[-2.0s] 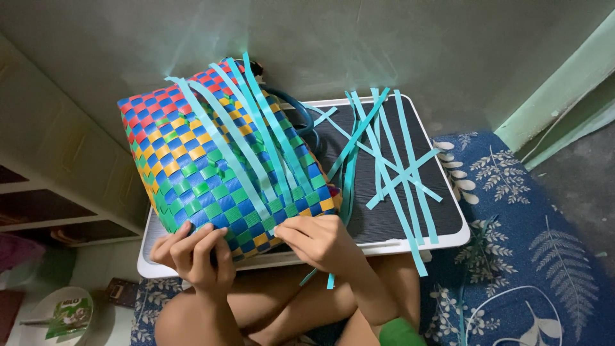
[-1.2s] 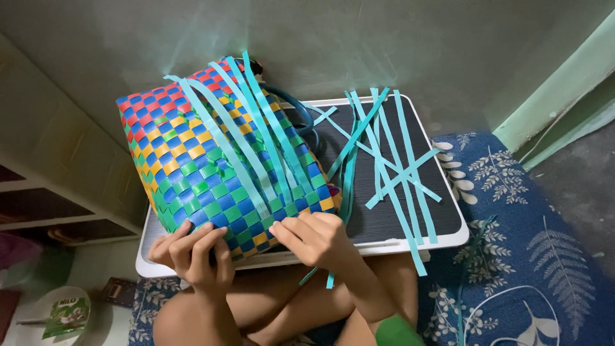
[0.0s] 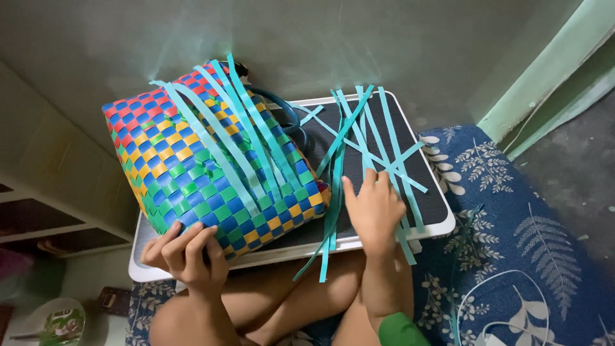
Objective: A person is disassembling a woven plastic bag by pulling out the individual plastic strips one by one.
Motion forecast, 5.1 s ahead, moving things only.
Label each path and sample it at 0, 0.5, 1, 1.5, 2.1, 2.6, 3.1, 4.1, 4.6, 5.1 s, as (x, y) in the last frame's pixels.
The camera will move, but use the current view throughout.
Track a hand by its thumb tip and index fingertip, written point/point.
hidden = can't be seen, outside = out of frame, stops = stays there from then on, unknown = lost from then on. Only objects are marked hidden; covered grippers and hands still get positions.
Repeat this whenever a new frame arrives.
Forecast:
long teal plastic strip: (335, 192) (335, 192) (335, 192) (334, 190) (353, 207) (316, 193) (280, 216) (345, 210) (361, 237) (323, 297)
right hand: (349, 178)/(369, 176) (382, 171)/(397, 168) (357, 175)/(362, 164) (345, 179)/(346, 163) (348, 184)/(348, 164) (325, 225)/(327, 207) (297, 275)/(276, 246) (339, 208)/(335, 193) (372, 255)/(358, 248) outside/(332, 345)

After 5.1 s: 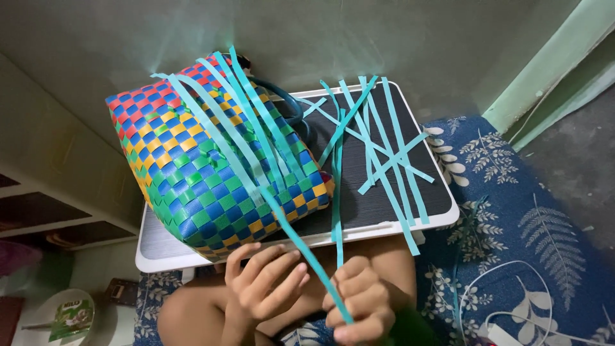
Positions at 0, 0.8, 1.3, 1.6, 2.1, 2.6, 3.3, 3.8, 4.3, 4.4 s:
long teal plastic strip: (330, 286) (324, 316) (318, 310) (319, 312) (311, 303) (298, 300) (282, 280) (290, 290) (291, 286) (293, 285)
left hand: (304, 267)/(304, 265) (292, 277)/(295, 282) (253, 245)/(261, 242) (255, 239)/(259, 236) (214, 229)/(208, 220) (223, 225)/(206, 209) stops
right hand: (350, 339)/(338, 334) outside/(328, 342) (316, 330)/(317, 327) (304, 314)/(298, 307) (277, 272)/(281, 269) (270, 267)/(274, 261) (263, 240)/(259, 230) (261, 247)/(259, 240) (261, 235)/(261, 227) (262, 232)/(261, 226)

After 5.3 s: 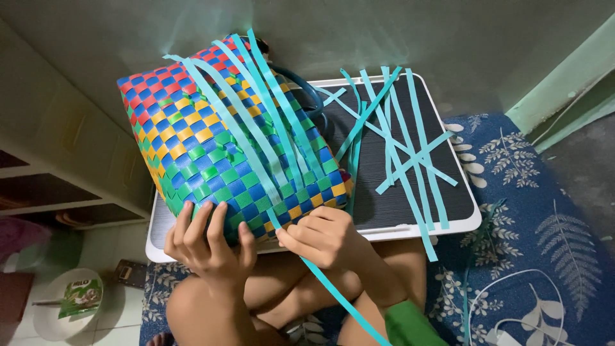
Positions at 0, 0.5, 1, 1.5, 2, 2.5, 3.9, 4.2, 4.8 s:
long teal plastic strip: (326, 282) (323, 296) (315, 290) (313, 285) (315, 275) (315, 277) (276, 226) (279, 228) (274, 223)
right hand: (282, 234)/(281, 231) (277, 237)/(278, 235) (279, 231)/(277, 228) (276, 224)/(272, 215) (293, 235)/(279, 225) (295, 240)/(282, 229) (278, 226)/(275, 220) (297, 266)/(287, 238) (288, 243)/(284, 227)

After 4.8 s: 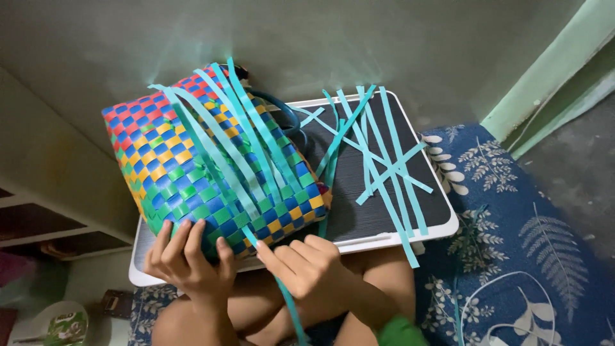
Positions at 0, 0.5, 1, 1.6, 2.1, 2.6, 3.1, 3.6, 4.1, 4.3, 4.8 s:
long teal plastic strip: (250, 235) (241, 217) (228, 201) (232, 202) (219, 198) (216, 191) (215, 182) (206, 189) (211, 184) stops
right hand: (264, 254)/(259, 238) (266, 257)/(264, 244) (281, 262)/(267, 238) (284, 261)/(266, 251) (267, 239)/(261, 233) (263, 239)/(259, 235) (249, 249)/(250, 244) (263, 240)/(257, 229) (246, 237)/(243, 226) (257, 254)/(254, 236) (264, 242)/(262, 236)

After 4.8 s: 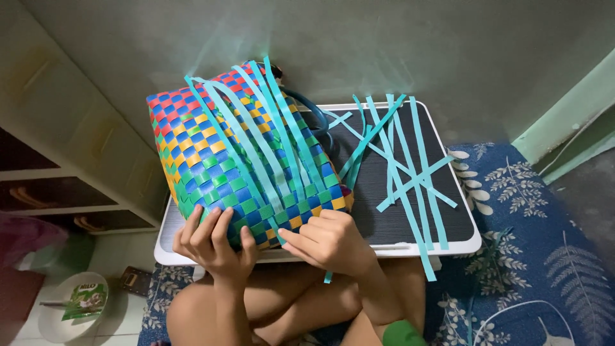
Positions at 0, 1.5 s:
right hand: (287, 235)/(285, 229) (288, 211)/(294, 215)

